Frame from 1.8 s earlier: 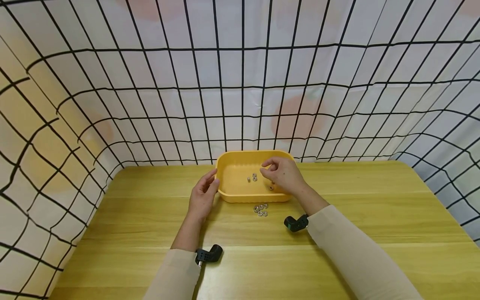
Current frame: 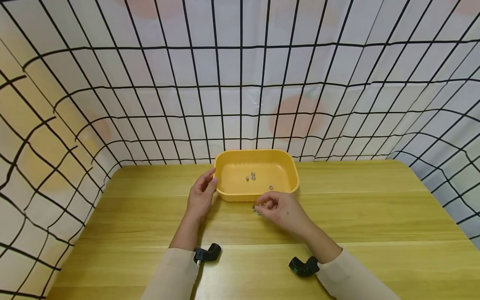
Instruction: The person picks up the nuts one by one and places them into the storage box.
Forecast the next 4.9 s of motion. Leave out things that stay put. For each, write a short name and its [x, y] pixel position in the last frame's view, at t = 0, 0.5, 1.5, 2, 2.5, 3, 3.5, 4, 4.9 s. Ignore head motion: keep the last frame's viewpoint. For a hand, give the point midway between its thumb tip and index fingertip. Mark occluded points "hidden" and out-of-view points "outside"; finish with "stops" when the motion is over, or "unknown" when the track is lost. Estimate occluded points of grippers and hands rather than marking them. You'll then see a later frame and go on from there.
small silver nut: [263, 213] [263, 213] [262, 213] [260, 212] [266, 198] [268, 185] [264, 176] [260, 171] [257, 165]
right hand: [259, 208] [266, 213] [264, 217] [262, 217] [268, 202] [270, 187] [266, 179] [262, 173] [260, 167]

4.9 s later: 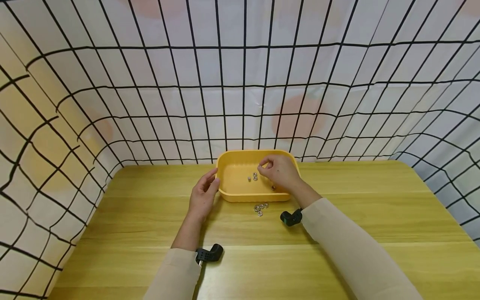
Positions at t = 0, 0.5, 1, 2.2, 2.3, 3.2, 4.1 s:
small silver nut: [259, 166] hidden hidden [280, 174] stops
right hand: [262, 168] [261, 168] [264, 158] [270, 191] [270, 195] [264, 216] [262, 217]

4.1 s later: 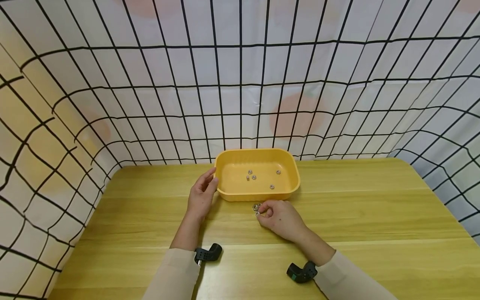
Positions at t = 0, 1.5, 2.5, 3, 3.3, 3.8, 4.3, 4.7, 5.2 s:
small silver nut: [258, 212] [270, 188] [263, 165] [262, 164] [262, 163] [265, 166] [269, 169] stops
right hand: [261, 216] [272, 191] [267, 168] [265, 166] [265, 166] [266, 163] [269, 157] [273, 162] [275, 173]

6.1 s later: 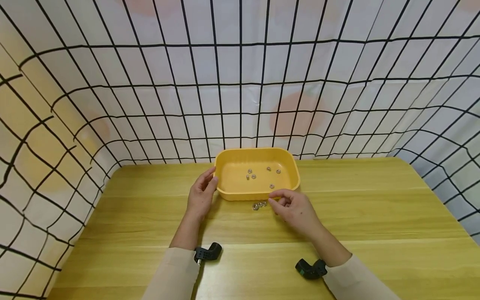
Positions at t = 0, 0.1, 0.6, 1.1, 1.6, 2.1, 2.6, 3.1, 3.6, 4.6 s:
small silver nut: [265, 203] [265, 203] [265, 203] [263, 210] [263, 211] [262, 208] [263, 200] [265, 181] [263, 168] [259, 162]
right hand: [271, 201] [271, 204] [267, 208] [265, 212] [265, 215] [264, 212] [267, 204] [268, 183] [266, 170] [263, 164]

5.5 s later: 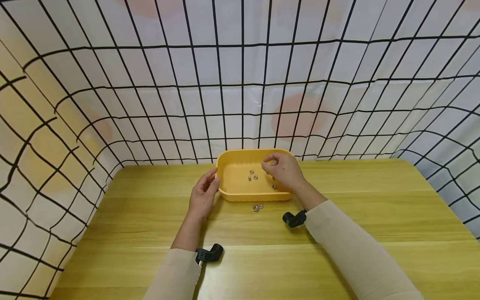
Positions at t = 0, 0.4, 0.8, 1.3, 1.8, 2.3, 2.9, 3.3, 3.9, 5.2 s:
right hand: [266, 164] [267, 160] [270, 158] [268, 167] [266, 179] [262, 196] [262, 210] [263, 211] [264, 215] [266, 209]

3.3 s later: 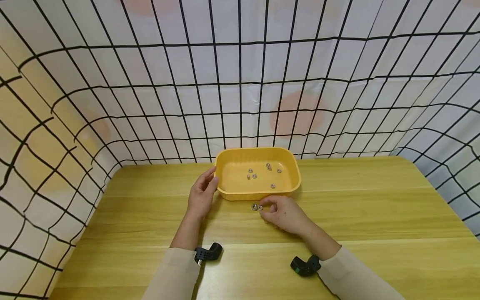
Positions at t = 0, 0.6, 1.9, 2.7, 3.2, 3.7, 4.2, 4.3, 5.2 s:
small silver nut: [260, 208] [262, 211] [264, 204] [270, 190] [267, 179] [264, 172] [261, 165] stops
right hand: [262, 210] [263, 214] [265, 208] [272, 192] [269, 182] [266, 174] [263, 167] stops

